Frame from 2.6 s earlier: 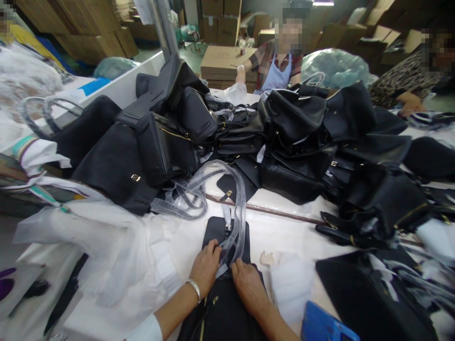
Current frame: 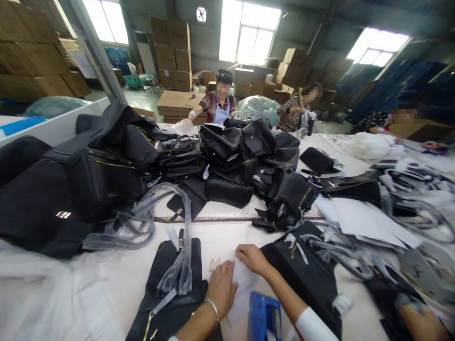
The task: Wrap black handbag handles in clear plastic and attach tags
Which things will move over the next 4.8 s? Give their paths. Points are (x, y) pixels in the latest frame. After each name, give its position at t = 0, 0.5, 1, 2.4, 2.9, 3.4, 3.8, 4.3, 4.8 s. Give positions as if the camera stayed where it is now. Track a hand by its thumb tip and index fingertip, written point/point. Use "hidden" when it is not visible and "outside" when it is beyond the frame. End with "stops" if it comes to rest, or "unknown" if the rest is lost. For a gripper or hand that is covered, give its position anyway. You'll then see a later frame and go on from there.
black handbag with plastic-wrapped handles: (171, 313) (171, 313) (171, 313) (171, 313) (173, 308) (160, 329) outside outside (152, 340)
white foam wrapping sheet: (240, 279) (241, 281) (242, 275) (110, 316) (106, 332) outside outside outside outside
left hand: (233, 285)/(236, 264) (234, 284)/(237, 270) (232, 280)/(235, 266) (100, 328)/(116, 308) outside outside outside outside unknown
right hand: (239, 254)/(237, 256) (234, 250)/(234, 251) (236, 256)/(235, 253) (179, 279)/(180, 273) (124, 332)/(130, 326) outside outside outside outside

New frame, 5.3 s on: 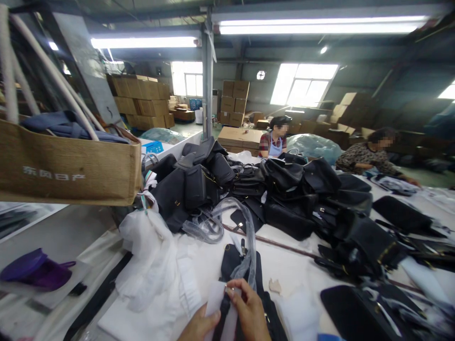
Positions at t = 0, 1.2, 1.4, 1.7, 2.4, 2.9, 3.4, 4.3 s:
white foam wrapping sheet: (219, 307) (220, 308) (221, 309) (225, 309) (225, 309) (224, 308) (229, 310) (246, 309)
left hand: (220, 310)/(230, 304) (223, 315)/(235, 321) (223, 315)/(236, 320) (232, 298)/(240, 298) (230, 293)/(238, 304) (229, 297)/(233, 301) (235, 296)/(238, 304) (235, 319)/(244, 308)
right hand: (230, 289)/(228, 291) (232, 293)/(231, 291) (233, 293)/(231, 292) (233, 291)/(231, 288) (234, 297)/(228, 301) (230, 291)/(233, 301) (236, 291)/(236, 302) (249, 293)/(246, 305)

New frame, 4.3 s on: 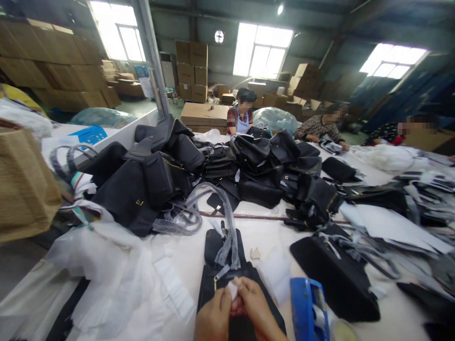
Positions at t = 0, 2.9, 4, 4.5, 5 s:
black handbag with plastic-wrapped handles: (231, 298) hidden (244, 306) (235, 303) (234, 296)
white foam wrapping sheet: (232, 294) hidden (227, 320) (221, 312) (219, 312)
piece of clear tape: hidden outside (266, 317) (231, 296) (227, 294)
right hand: (233, 280)/(232, 291) outside (276, 327)/(268, 327) (237, 298)/(232, 301) (236, 292)/(233, 298)

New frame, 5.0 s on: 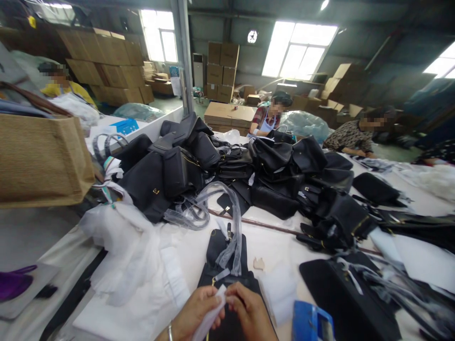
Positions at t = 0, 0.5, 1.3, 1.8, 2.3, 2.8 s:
black handbag with plastic-wrapped handles: (229, 301) (230, 298) (226, 295) (229, 306) (230, 311) (231, 313)
white foam wrapping sheet: (212, 313) (213, 308) (215, 306) (208, 315) (202, 310) (202, 307)
left hand: (223, 295)/(224, 303) (220, 295)/(224, 302) (221, 293)/(220, 286) (212, 299)/(216, 299) (199, 306)/(209, 312) (209, 308)/(213, 311)
right hand: (232, 298)/(228, 303) (230, 297)/(226, 285) (227, 287)/(225, 281) (216, 281)/(215, 274) (206, 319)/(205, 303) (201, 328)/(204, 299)

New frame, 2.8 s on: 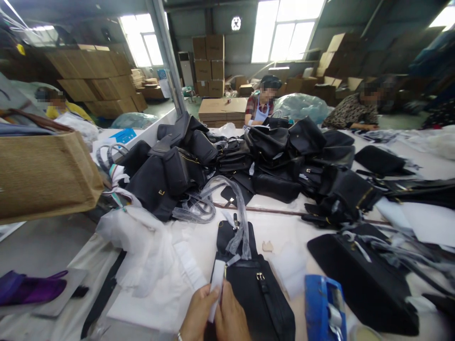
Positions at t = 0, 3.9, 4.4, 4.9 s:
black handbag with plastic-wrapped handles: (243, 289) (252, 291) (242, 285) (239, 279)
white foam wrapping sheet: (216, 287) (226, 295) (221, 290) (221, 284)
left hand: (222, 285)/(226, 289) (232, 295)/(228, 302) (225, 289)/(224, 294) (223, 281)/(221, 290)

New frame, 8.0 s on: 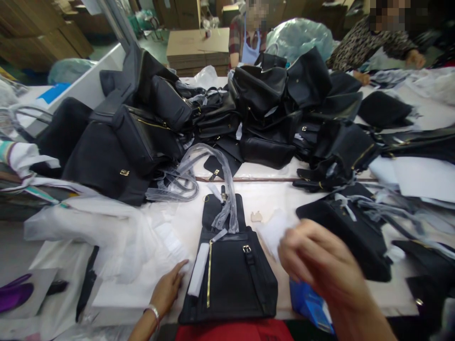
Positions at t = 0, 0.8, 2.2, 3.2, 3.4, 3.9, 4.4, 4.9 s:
black handbag with plastic-wrapped handles: (227, 263) (228, 262) (229, 246) (232, 263) (228, 259) (231, 260) (229, 267) (230, 267)
white foam wrapping sheet: (276, 232) (276, 232) (282, 215) (227, 242) (226, 246) (237, 245) (259, 256) (265, 270)
left hand: (182, 272)/(187, 261) (237, 269)/(236, 254) (269, 240)/(277, 226) (226, 245)/(227, 240) (227, 251)/(227, 244) (237, 250)/(240, 243) (265, 262)/(268, 251) (270, 274)/(273, 259)
right hand: (280, 232)/(268, 230) (250, 256)/(246, 246) (296, 201)/(292, 203) (254, 255)/(256, 249) (250, 264)/(248, 251) (256, 260)/(258, 257) (270, 253)/(266, 253) (271, 253)/(269, 253)

